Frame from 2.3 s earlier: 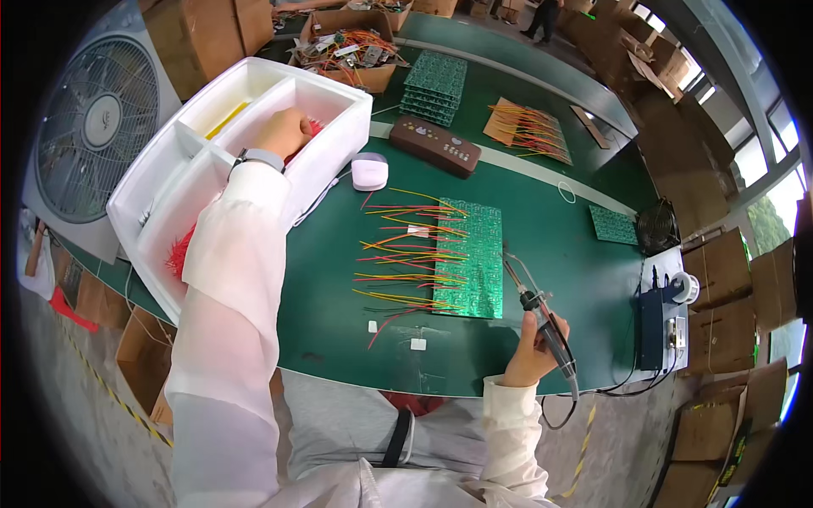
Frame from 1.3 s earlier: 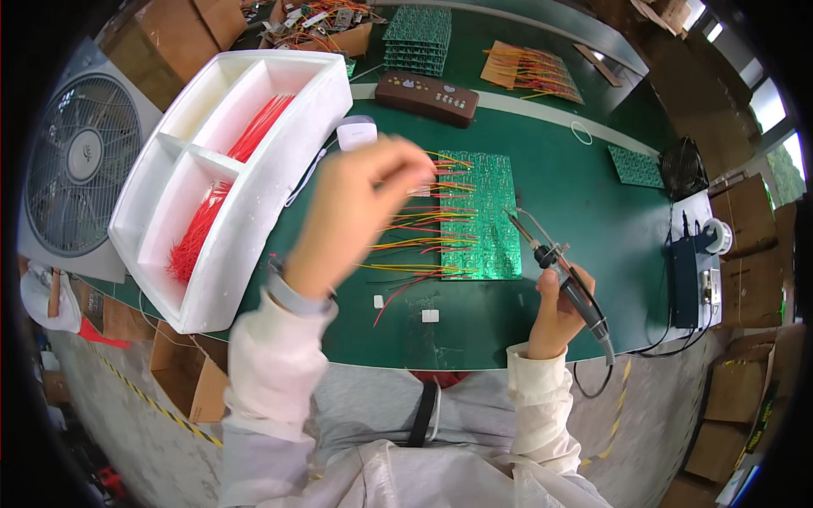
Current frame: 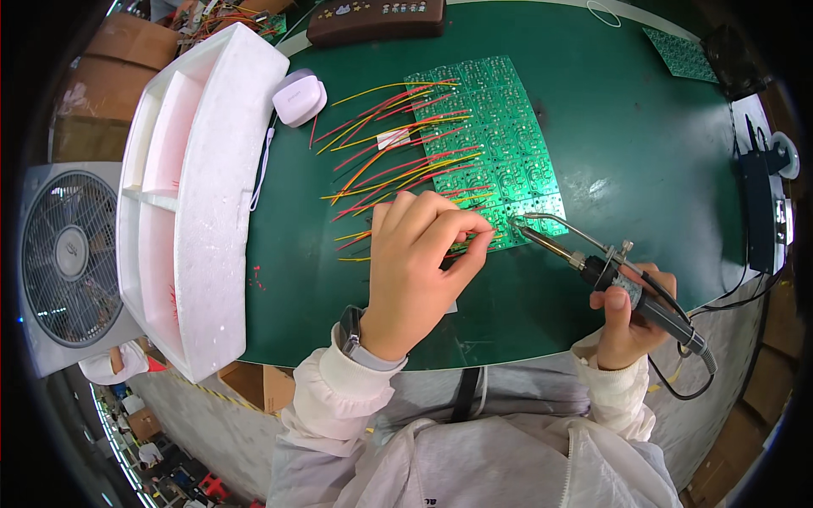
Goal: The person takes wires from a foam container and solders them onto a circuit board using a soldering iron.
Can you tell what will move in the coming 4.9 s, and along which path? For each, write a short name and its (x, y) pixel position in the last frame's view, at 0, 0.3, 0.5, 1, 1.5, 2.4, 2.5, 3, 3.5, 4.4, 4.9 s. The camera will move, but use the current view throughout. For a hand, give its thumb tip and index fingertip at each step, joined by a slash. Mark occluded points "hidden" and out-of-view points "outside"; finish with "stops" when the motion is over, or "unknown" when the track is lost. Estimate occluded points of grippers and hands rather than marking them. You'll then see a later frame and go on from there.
soldering iron: (622, 284) (626, 281) (626, 280) (623, 281) (621, 280) (617, 295) (615, 294) (625, 295) (619, 285) (652, 239) (664, 240)
green circuit board with wires: (488, 150) (488, 150) (488, 150) (488, 150) (488, 150) (488, 150) (488, 150) (488, 150) (488, 150) (502, 164) (502, 188)
left hand: (474, 237)/(477, 232) (475, 237)/(476, 233) (482, 235)/(486, 230) (485, 236)/(486, 229) (484, 235)/(485, 228) (486, 232)/(484, 225) (486, 232)/(484, 225) (485, 229)/(486, 229) (484, 226)/(481, 226) (489, 262)/(482, 236) (504, 272)/(499, 259)
right hand: (602, 295)/(625, 273) (614, 283)/(632, 268) (619, 281)/(633, 269) (616, 280)/(629, 271) (609, 279)/(626, 270) (587, 300)/(619, 279) (586, 301)/(619, 279) (594, 302)/(622, 283) (589, 278)/(614, 269) (640, 237)/(645, 226) (656, 230)/(657, 219)

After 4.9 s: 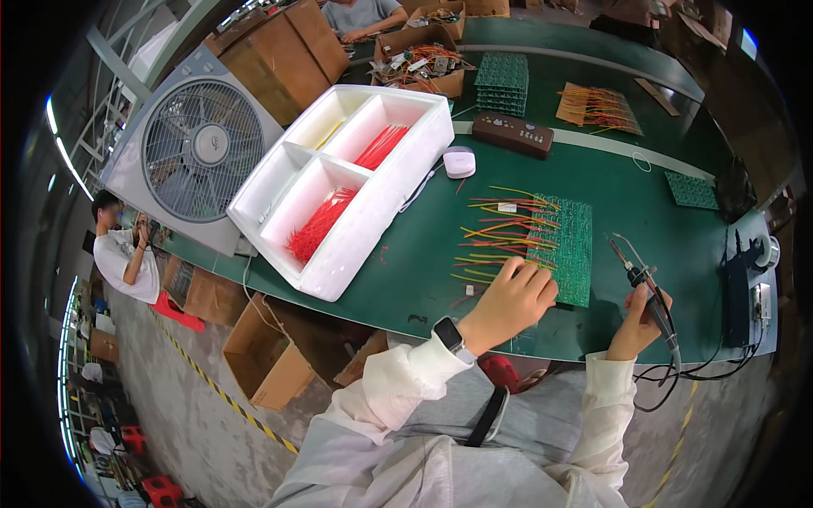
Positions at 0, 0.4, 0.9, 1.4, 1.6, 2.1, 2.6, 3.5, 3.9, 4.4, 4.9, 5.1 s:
soldering iron: (649, 295) (646, 295) (645, 294) (644, 293) (647, 292) (641, 292) (650, 255) (643, 257) (638, 260) (634, 258) stops
red wire: hidden hidden hidden (330, 197) (331, 195) (348, 177) (539, 208) (539, 216) stops
left hand: (549, 303)/(549, 289) (507, 260)/(498, 242) (336, 209)/(331, 206) (327, 200)/(326, 201) (327, 191)/(326, 193) (346, 175)/(350, 170) (555, 212)/(553, 209) (558, 222)/(558, 215) (557, 226)/(556, 221) stops
right hand: (642, 284)/(646, 285) (641, 288)/(646, 287) (636, 288)/(642, 283) (632, 289)/(640, 284) (634, 287)/(647, 283) (627, 286)/(634, 282) (635, 250)/(643, 245) (626, 249)/(637, 246) (625, 249)/(633, 255) (622, 248)/(629, 253) (619, 249)/(627, 253) (616, 253)/(626, 256)

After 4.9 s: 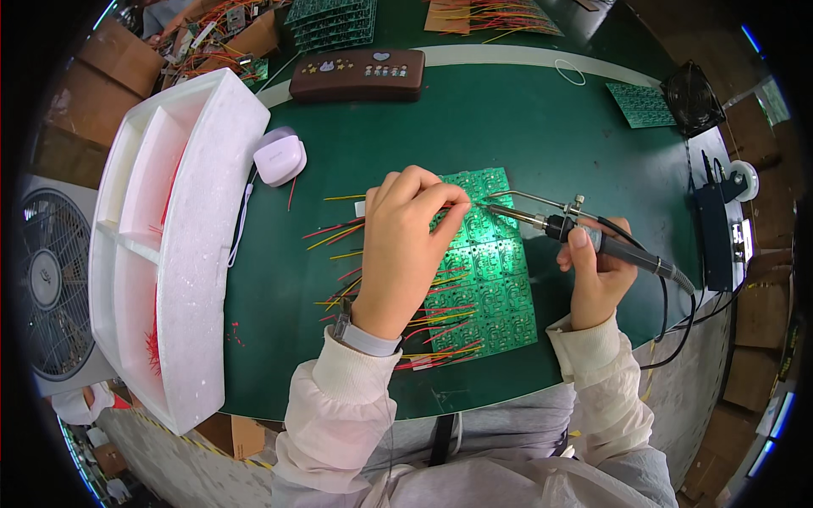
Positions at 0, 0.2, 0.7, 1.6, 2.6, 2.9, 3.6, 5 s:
soldering iron: (593, 239) (592, 244) (588, 254) (587, 252) (589, 249) (589, 251) (601, 249) (612, 269)
left hand: (460, 208)/(455, 205) (462, 207)/(457, 205) (461, 208)/(458, 204) (461, 208)/(459, 203) (463, 212)/(460, 210) (462, 211)/(463, 205) (465, 208)/(459, 210) (185, 296)/(180, 278)
right hand: (572, 229)/(581, 227) (568, 237)/(580, 230) (561, 253)/(580, 237) (561, 252)/(581, 234) (563, 251)/(584, 234) (562, 251)/(583, 235) (575, 249)/(595, 234) (590, 263)/(607, 254)

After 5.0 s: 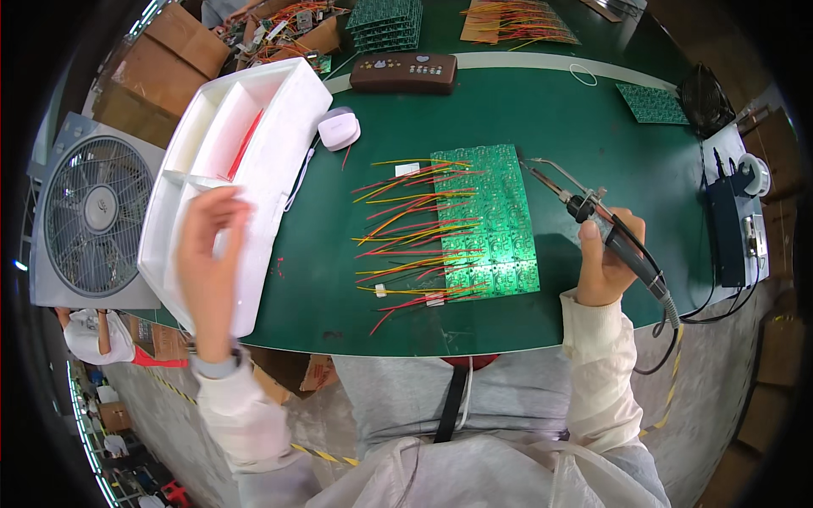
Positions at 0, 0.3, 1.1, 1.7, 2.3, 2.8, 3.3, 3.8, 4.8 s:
soldering iron: (606, 229) (607, 236) (592, 240) (591, 240) (583, 247) (585, 246) (585, 247) (605, 240) (612, 234)
red wire: (239, 203) (455, 194) (462, 207) (462, 207) (459, 208) (460, 207) (458, 208) (452, 206) (449, 204)
left hand: (246, 213)/(246, 199) (474, 202)/(474, 196) (479, 204)/(478, 198) (483, 209)/(480, 203) (480, 206)/(481, 200) (482, 207)/(483, 203) (484, 208)/(482, 203) (479, 202)/(477, 195) (204, 261)/(203, 257)
right hand: (584, 222)/(601, 216) (591, 228)/(604, 223) (581, 227)/(590, 228) (579, 230)/(586, 229) (563, 251)/(585, 236) (565, 249)/(588, 236) (562, 252)/(589, 237) (589, 245)/(611, 236) (592, 236)/(609, 218)

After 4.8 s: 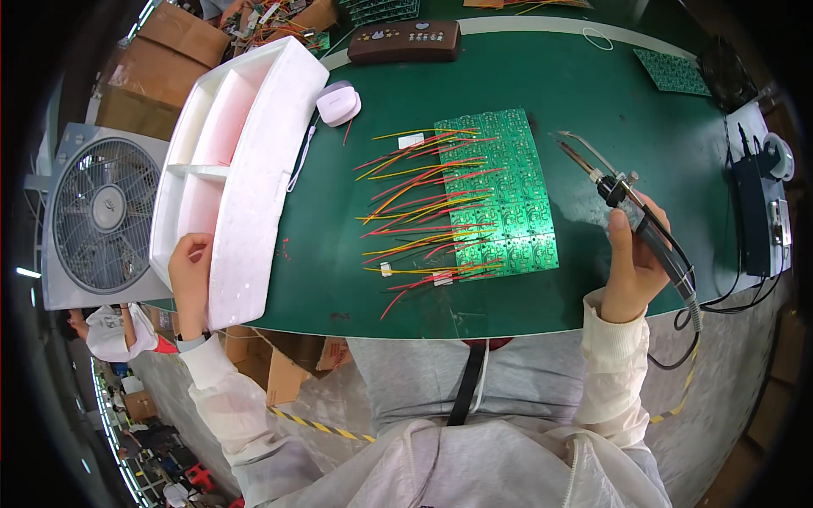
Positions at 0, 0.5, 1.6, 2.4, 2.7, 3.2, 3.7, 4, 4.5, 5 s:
soldering iron: (635, 213) (627, 234) (621, 249) (617, 249) (611, 257) (600, 268) (608, 268) (606, 265) (628, 246) (635, 237)
red wire: (203, 251) (458, 218) (476, 212) (475, 213) (475, 212) (476, 212) (477, 211) (478, 210) (456, 196) (456, 196)
left hand: (215, 248)/(214, 244) (469, 218)/(471, 209) (501, 209)/(499, 203) stops
right hand: (614, 215)/(632, 195) (609, 230)/(621, 216) (599, 248)/(615, 233) (595, 249)/(611, 236) (587, 259)/(608, 241) (578, 267)/(601, 248) (583, 268)/(610, 249) (584, 267)/(609, 248) (613, 247)/(631, 235) (624, 235)/(634, 222)

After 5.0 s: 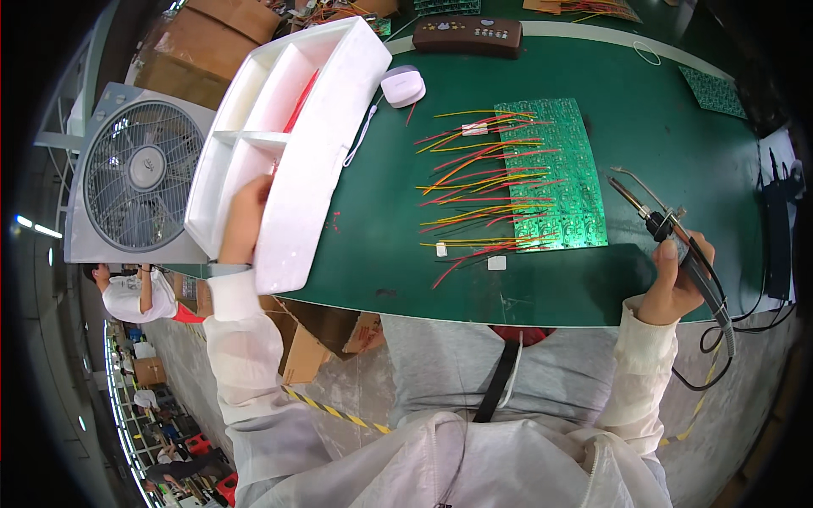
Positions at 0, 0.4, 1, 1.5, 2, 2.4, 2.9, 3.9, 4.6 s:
soldering iron: (677, 244) (674, 244) (673, 240) (674, 247) (677, 272) (664, 270) (661, 270) (650, 283) (645, 285)
red wire: hidden (265, 192) (275, 160) (334, 199) (541, 219) stops
left hand: (274, 194)/(271, 183) (274, 178)/(272, 179) (280, 160)/(283, 156) (353, 193)/(352, 187) (557, 224)/(560, 215) stops
right hand: (667, 241)/(677, 230) (663, 239)/(674, 231) (662, 237)/(672, 229) (661, 242)/(674, 236) (671, 264)/(677, 258) (653, 263)/(659, 260) (651, 262)/(657, 259) (628, 281)/(652, 270) (624, 284)/(651, 269)

